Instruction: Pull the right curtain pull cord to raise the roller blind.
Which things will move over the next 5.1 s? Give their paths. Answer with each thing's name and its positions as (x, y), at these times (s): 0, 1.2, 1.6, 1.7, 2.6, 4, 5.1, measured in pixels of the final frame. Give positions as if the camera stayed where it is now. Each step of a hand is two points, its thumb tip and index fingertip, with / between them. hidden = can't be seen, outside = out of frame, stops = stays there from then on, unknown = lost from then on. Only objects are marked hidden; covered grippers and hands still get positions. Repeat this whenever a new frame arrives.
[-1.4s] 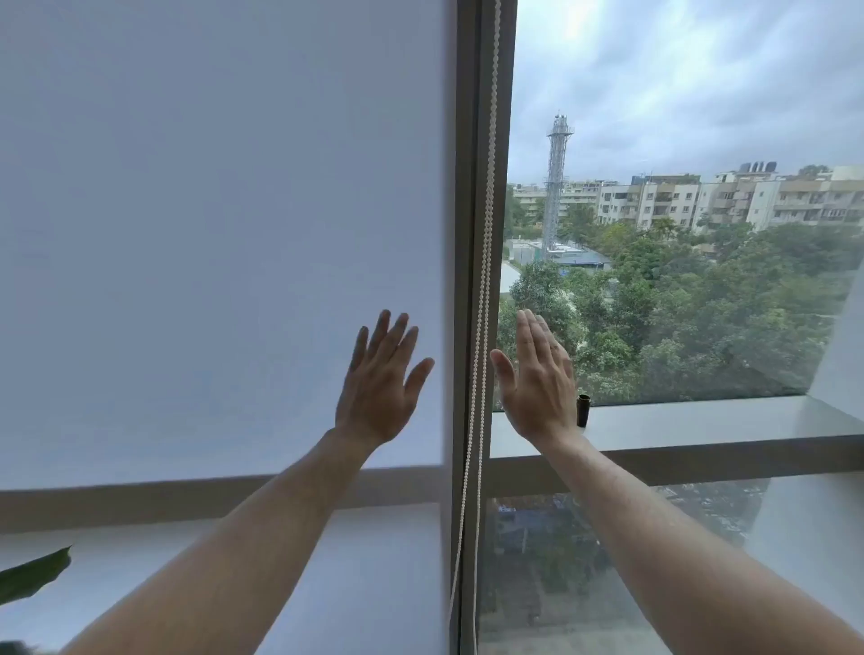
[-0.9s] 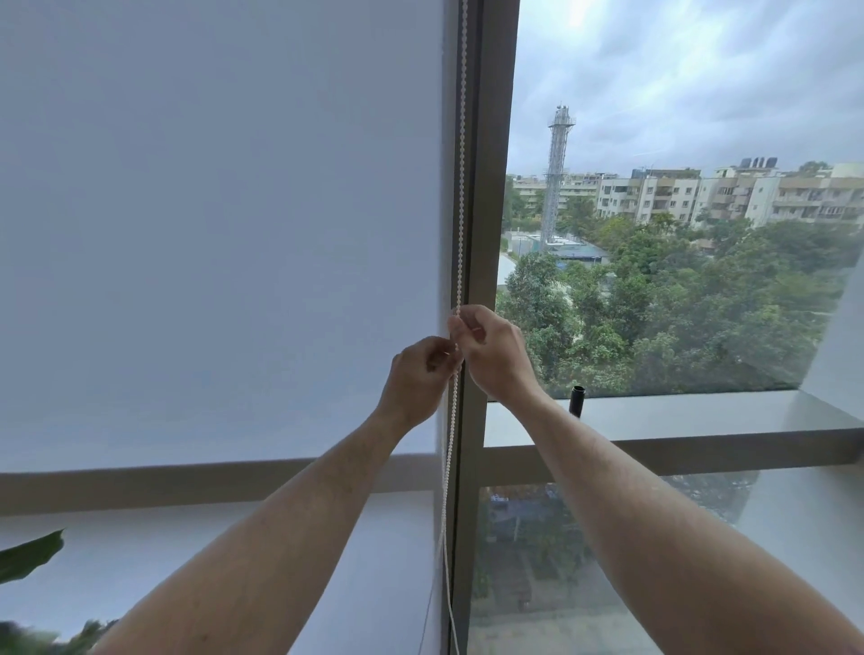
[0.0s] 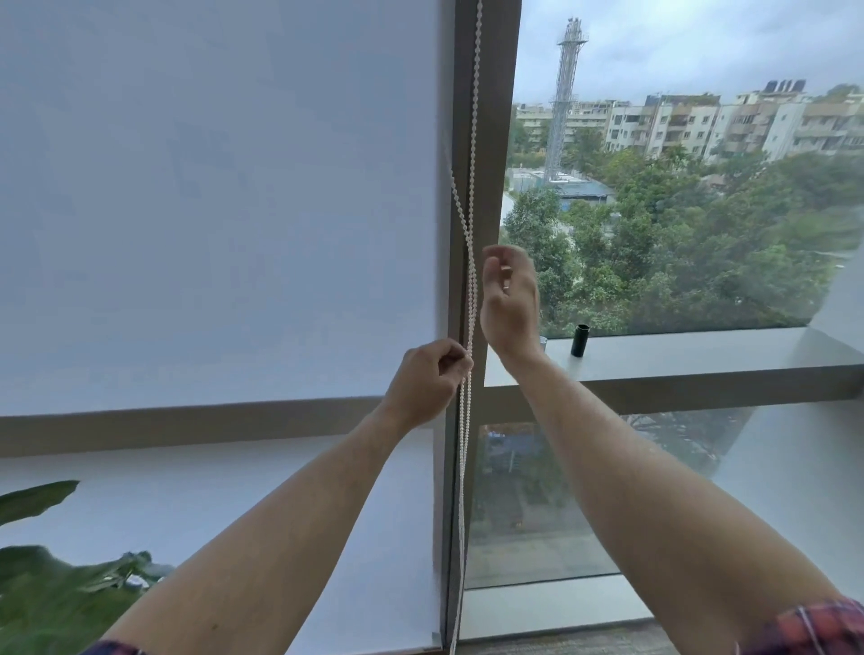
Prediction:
white beaded pull cord: (471, 324) (456, 291) (465, 273) (464, 283) (469, 297) (479, 305) (472, 334)
wide white roller blind: (223, 317) (223, 293) (230, 289) (233, 290) (217, 307) (228, 312) (227, 321)
left hand: (468, 362)/(468, 369) (447, 265)/(440, 277) (474, 285)/(465, 296) (473, 293)/(471, 306) (469, 313)/(482, 329) (474, 254)/(492, 283) (454, 217)/(499, 241)
right hand: (489, 259)/(479, 256) (459, 305)/(451, 319) (466, 368)/(455, 381) (467, 378)/(456, 389) (476, 200)/(451, 217) (490, 327)/(457, 341) (474, 254)/(458, 280)

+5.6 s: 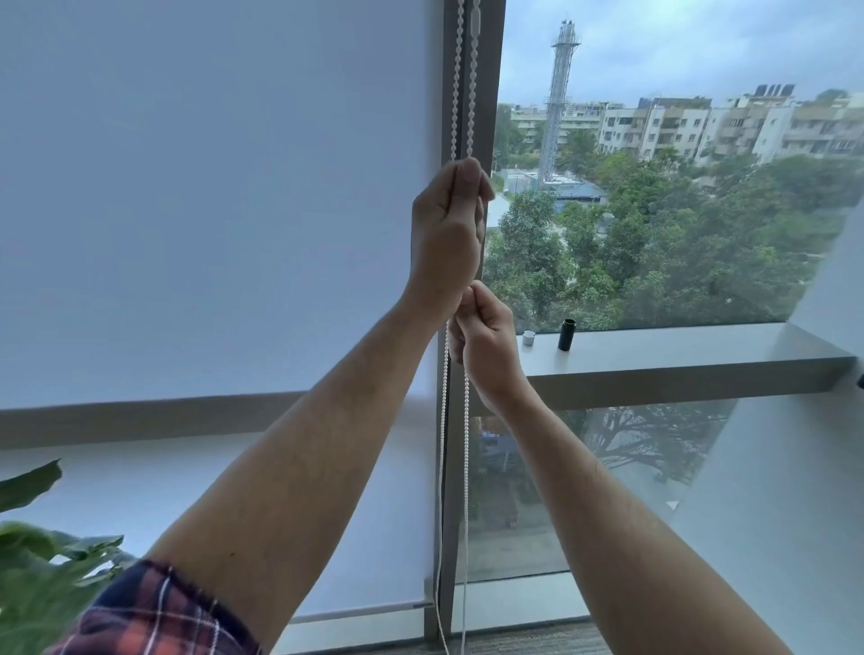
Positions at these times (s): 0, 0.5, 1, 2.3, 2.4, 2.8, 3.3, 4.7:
white beaded pull cord: (466, 290) (451, 248) (465, 281) (452, 344) (453, 313) (462, 309) (459, 279) (461, 358)
wide white roller blind: (219, 304) (217, 283) (224, 297) (204, 300) (208, 303) (205, 303) (198, 296) (200, 303)
left hand: (466, 171)/(485, 203) (451, 263)/(467, 283) (461, 291)/(480, 318) (454, 239)/(470, 263) (451, 265)/(465, 292) (465, 293)/(468, 321) (455, 183)/(494, 191) (428, 300)/(455, 316)
right hand: (456, 293)/(452, 318) (486, 238)/(453, 258) (469, 162)/(457, 195) (487, 176)/(450, 201) (471, 155)/(440, 180) (477, 182)/(460, 214) (459, 280)/(450, 311) (467, 257)/(455, 284)

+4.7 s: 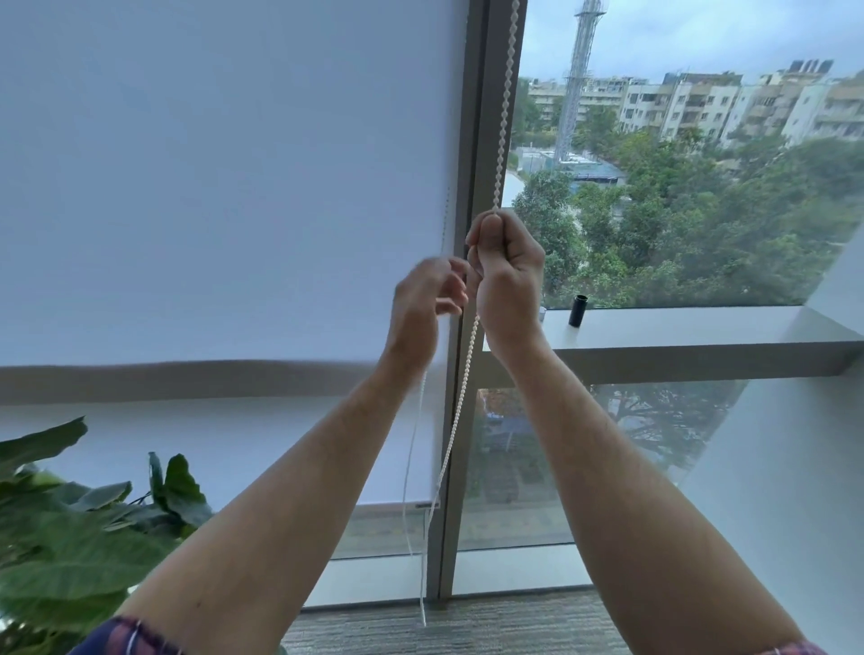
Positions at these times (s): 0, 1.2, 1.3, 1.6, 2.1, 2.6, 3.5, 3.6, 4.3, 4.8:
white beaded pull cord: (477, 320) (483, 294) (481, 291) (474, 309) (486, 246) (464, 271) (475, 257) (473, 270) (481, 221) (480, 272)
wide white roller blind: (227, 257) (228, 238) (228, 241) (221, 238) (225, 234) (216, 220) (196, 187) (199, 185) (204, 168) (205, 159)
left hand: (446, 264)/(471, 281) (475, 261)/(489, 286) (473, 263)/(490, 285) (475, 319)/(492, 349) (497, 125)/(527, 136) (470, 224)/(489, 243) (454, 224)/(482, 206) (468, 173)/(499, 167) (477, 233)/(493, 253) (473, 273)/(500, 291)
right hand: (486, 221)/(473, 246) (491, 122)/(454, 129) (479, 110)/(452, 135) (492, 210)/(476, 241) (475, 246)/(472, 277) (490, 254)/(459, 254) (471, 266)/(456, 289) (470, 281)/(457, 306) (517, 129)/(477, 144) (501, 137)/(486, 168)

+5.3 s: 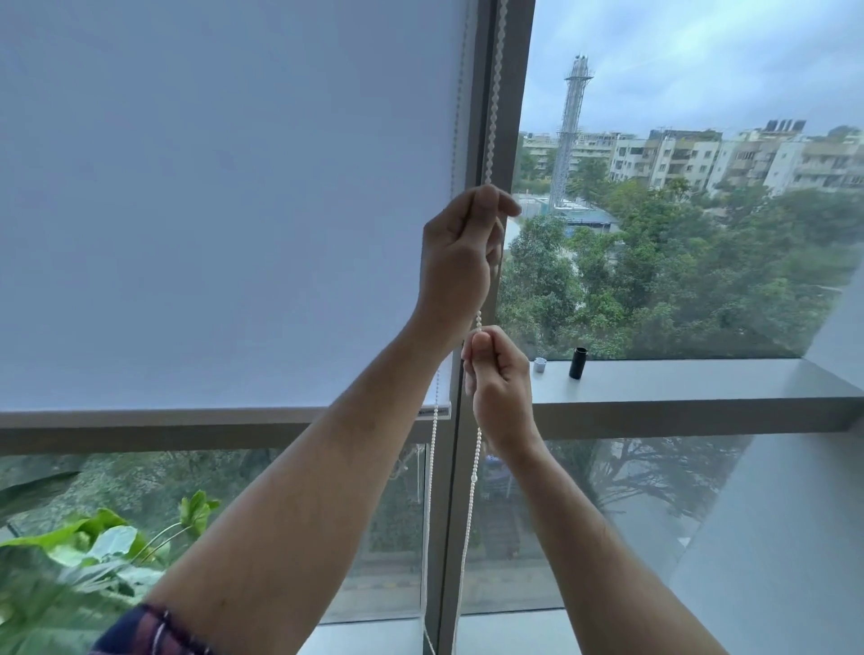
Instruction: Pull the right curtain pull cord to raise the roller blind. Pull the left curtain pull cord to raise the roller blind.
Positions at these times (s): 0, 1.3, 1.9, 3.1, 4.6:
white beaded pull cord: (479, 321) (490, 274) (502, 249) (511, 161) (501, 101)
wide white roller blind: (231, 213) (219, 112) (201, 50) outside outside
left hand: (486, 199)/(514, 220) (497, 151)/(523, 163) (499, 288)/(513, 309) (508, 194)/(533, 217) (503, 168)/(529, 191)
right hand: (476, 330)/(466, 360) (479, 285)/(467, 309) (529, 48)/(482, 65) (553, 33)/(501, 69) outside

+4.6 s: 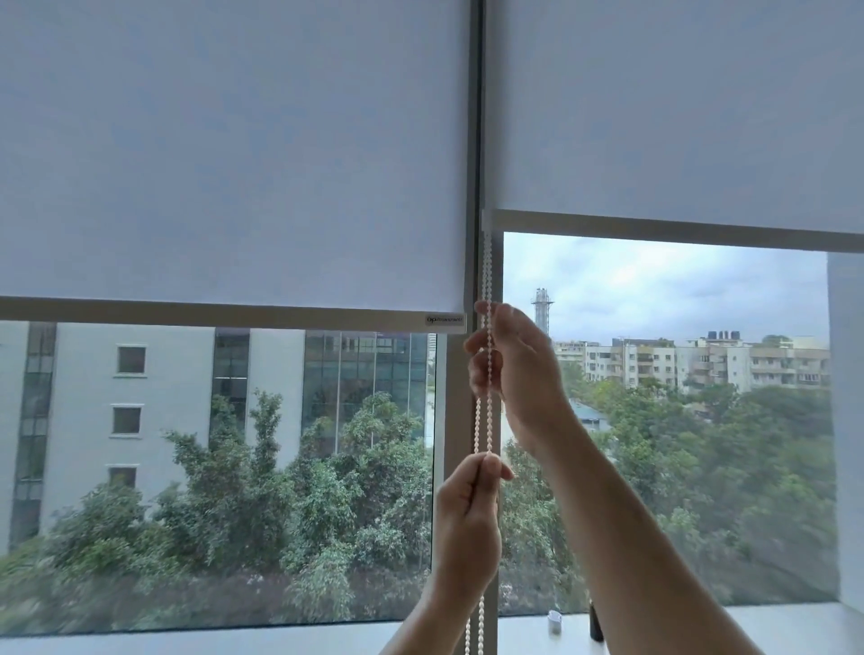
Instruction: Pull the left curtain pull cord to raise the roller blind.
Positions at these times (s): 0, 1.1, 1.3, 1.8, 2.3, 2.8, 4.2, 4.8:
white beaded pull cord: (487, 412) (483, 391) (501, 299) (476, 287) (483, 296) (503, 282) (503, 236) (493, 219)
wide white roller blind: (235, 162) (219, 69) (203, 35) outside outside outside outside outside
left hand: (493, 458)/(516, 479) (485, 239)/(516, 257) (497, 316)/(526, 339) (446, 272)/(480, 290) (481, 182)/(515, 205) (499, 299)/(532, 323) (500, 248)/(525, 282) (498, 100)/(522, 123)
right hand: (499, 313)/(472, 314) (528, 288)/(476, 299) (528, 176)/(489, 199) (491, 252)/(469, 276) (490, 299)/(466, 330) (503, 168)/(471, 177) (507, 146)/(482, 136) (487, 239)/(470, 271)

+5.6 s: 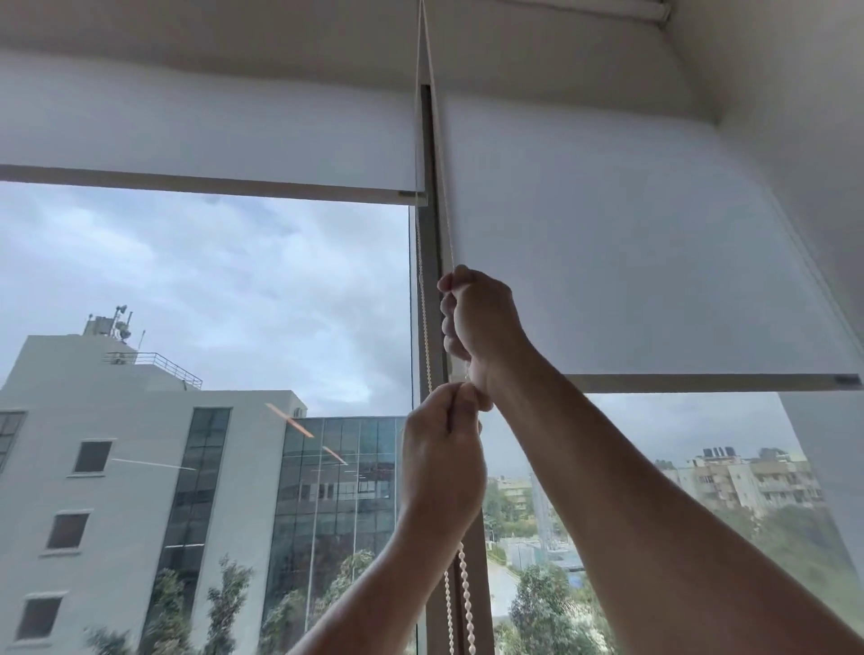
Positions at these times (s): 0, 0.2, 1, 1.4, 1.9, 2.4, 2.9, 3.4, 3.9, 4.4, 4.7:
white beaded pull cord: (462, 375) (462, 368) (457, 290) (465, 309) (446, 281) (437, 259) (435, 294) (438, 277) (442, 358) (461, 483) (468, 609)
wide white roller blind: (209, 99) (207, 79) (191, 36) (180, 18) outside outside outside outside (175, 11) hidden hidden
left hand: (464, 388)/(493, 417) (456, 371)/(483, 419) (458, 295)/(487, 311) (462, 326)/(492, 351) (412, 230)/(431, 276) (426, 257)/(455, 276) (426, 313)/(456, 332) (446, 391)/(471, 423) (456, 465)/(477, 502) (471, 596)/(495, 632) outside
right hand: (458, 295)/(440, 288) (469, 305)/(449, 307) (488, 336)/(445, 374) (463, 239)/(441, 252) (454, 271)/(439, 303) (445, 345)/(419, 383) (442, 237)/(433, 270) (445, 313)/(428, 307) (441, 373)/(429, 390) (455, 505)/(439, 522) (491, 609)/(478, 622)

